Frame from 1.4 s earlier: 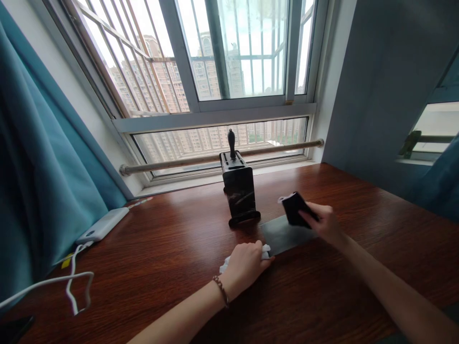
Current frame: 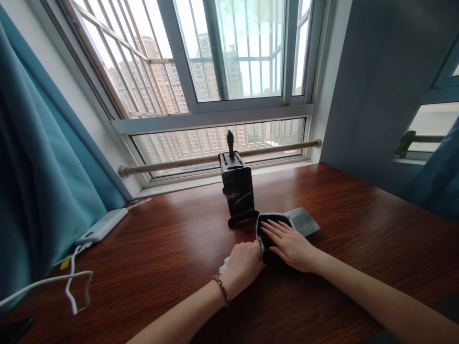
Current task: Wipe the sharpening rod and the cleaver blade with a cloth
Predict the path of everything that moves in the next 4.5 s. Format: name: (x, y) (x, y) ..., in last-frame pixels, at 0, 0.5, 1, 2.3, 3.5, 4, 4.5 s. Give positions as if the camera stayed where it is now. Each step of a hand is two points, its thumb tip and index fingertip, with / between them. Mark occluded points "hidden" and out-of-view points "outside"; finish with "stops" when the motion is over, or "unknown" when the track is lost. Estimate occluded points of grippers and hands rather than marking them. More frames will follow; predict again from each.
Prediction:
cleaver with white-wrapped handle: (281, 233) (272, 236) (278, 233) stops
black and white cloth: (273, 235) (291, 223) (298, 216) (311, 209) (320, 201) (325, 206) (331, 212)
right hand: (272, 249)/(261, 228) (282, 227)/(282, 209) (296, 210)/(297, 206) (306, 201)/(305, 206) (314, 199)/(318, 197) unknown

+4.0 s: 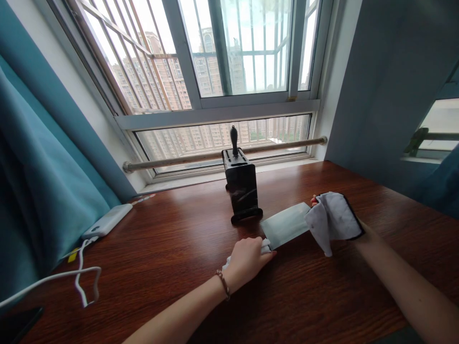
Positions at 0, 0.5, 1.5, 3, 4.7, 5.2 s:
black and white cloth: (331, 205) (338, 211) (329, 238) (308, 207) (343, 193) (297, 223)

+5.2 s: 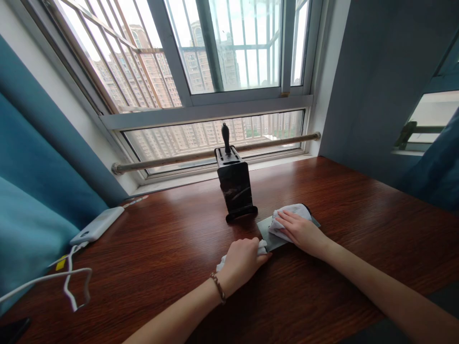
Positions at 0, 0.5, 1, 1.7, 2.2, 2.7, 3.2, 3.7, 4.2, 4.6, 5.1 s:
cleaver with white-wrapped handle: (271, 232) (277, 227) (279, 227) (279, 227) (277, 220) (277, 227) (281, 226) (281, 230) (274, 229) (277, 215) (266, 200)
black and white cloth: (291, 220) (331, 190) (278, 231) (276, 234) (275, 239) (279, 230) (276, 231) (275, 230) (296, 209) (319, 202) (261, 231)
left hand: (269, 255)/(257, 253) (269, 251)/(257, 252) (267, 253)/(258, 250) (268, 254)/(260, 250) (267, 253)/(258, 252) (270, 254)/(258, 252) (271, 255)/(259, 251) (272, 255)/(258, 253) (270, 253)/(258, 251) (271, 243)/(258, 250) (264, 250)/(252, 250)
right hand: (283, 229)/(275, 219) (342, 185)/(338, 197) (278, 248)/(265, 237) (280, 248)/(264, 241) (281, 252)/(265, 247) (281, 235)/(270, 227) (275, 242)/(262, 230) (273, 243)/(259, 229) (296, 216)/(288, 205) (324, 190)/(314, 192) (269, 248)/(252, 233)

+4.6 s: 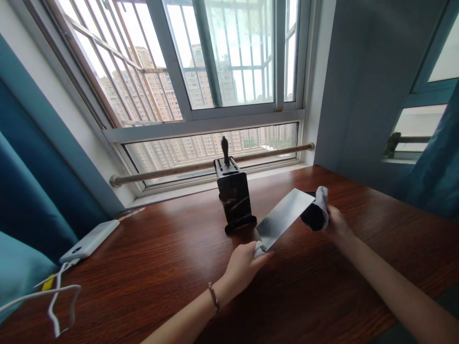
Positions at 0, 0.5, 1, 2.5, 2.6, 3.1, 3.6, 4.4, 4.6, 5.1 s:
cleaver with white-wrapped handle: (276, 224) (264, 209) (256, 208) (272, 224) (271, 228) (272, 233) (277, 244) (276, 236) (276, 236) (270, 232)
black and white cloth: (316, 210) (261, 240) (271, 231) (271, 233) (273, 227) (267, 240) (287, 206) (305, 202) (312, 191) (270, 240)
left hand: (271, 253)/(259, 261) (264, 259)/(252, 260) (258, 256)/(250, 258) (262, 271)/(253, 268) (262, 272)/(255, 268) (263, 269)/(252, 269) (266, 275)/(255, 270) (263, 274)/(255, 269) (262, 273)/(256, 267) (260, 264)/(246, 267)
right hand: (320, 197)/(311, 200) (269, 258)/(252, 242) (277, 248)/(262, 236) (274, 246)/(259, 234) (276, 237)/(262, 225) (271, 254)/(255, 243) (290, 208)/(279, 199) (305, 196)/(302, 193) (313, 189)/(309, 186) (271, 247)/(257, 243)

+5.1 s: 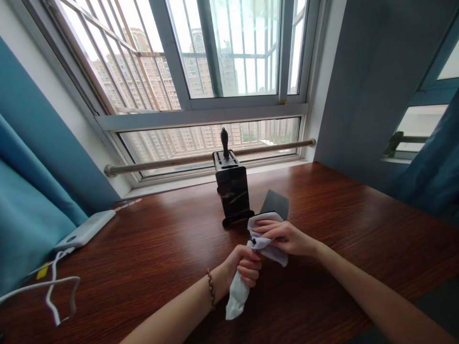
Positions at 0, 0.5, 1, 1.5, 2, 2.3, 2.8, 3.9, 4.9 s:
cleaver with white-wrapped handle: (268, 227) (269, 230) (266, 234) (266, 230) (268, 235) (271, 233) (273, 238) (269, 229) (258, 222)
black and white cloth: (268, 236) (285, 207) (276, 223) (281, 231) (277, 219) (269, 231) (282, 210) (292, 208) (272, 238)
left hand: (257, 259)/(242, 261) (256, 262)/(249, 259) (256, 261)/(247, 260) (257, 262)/(252, 257) (257, 262)/(248, 260) (258, 262)/(246, 262) (258, 266)/(253, 262) (258, 263)/(251, 260) (257, 259)/(247, 260)
right hand: (268, 243)/(255, 238) (289, 205)/(280, 197) (274, 229)/(264, 229) (279, 229)/(273, 232) (274, 228)/(262, 224) (268, 244)/(253, 241) (282, 212)/(272, 203) (288, 204)/(288, 207) (270, 237)/(267, 233)

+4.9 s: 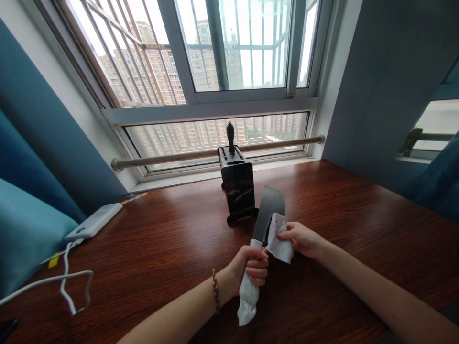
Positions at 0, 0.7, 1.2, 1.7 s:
black and white cloth: (279, 238) (297, 215) (265, 232) (272, 239)
right hand: (277, 236)/(274, 232) (302, 208)/(296, 204) (275, 249)/(259, 237) (275, 248)/(270, 240)

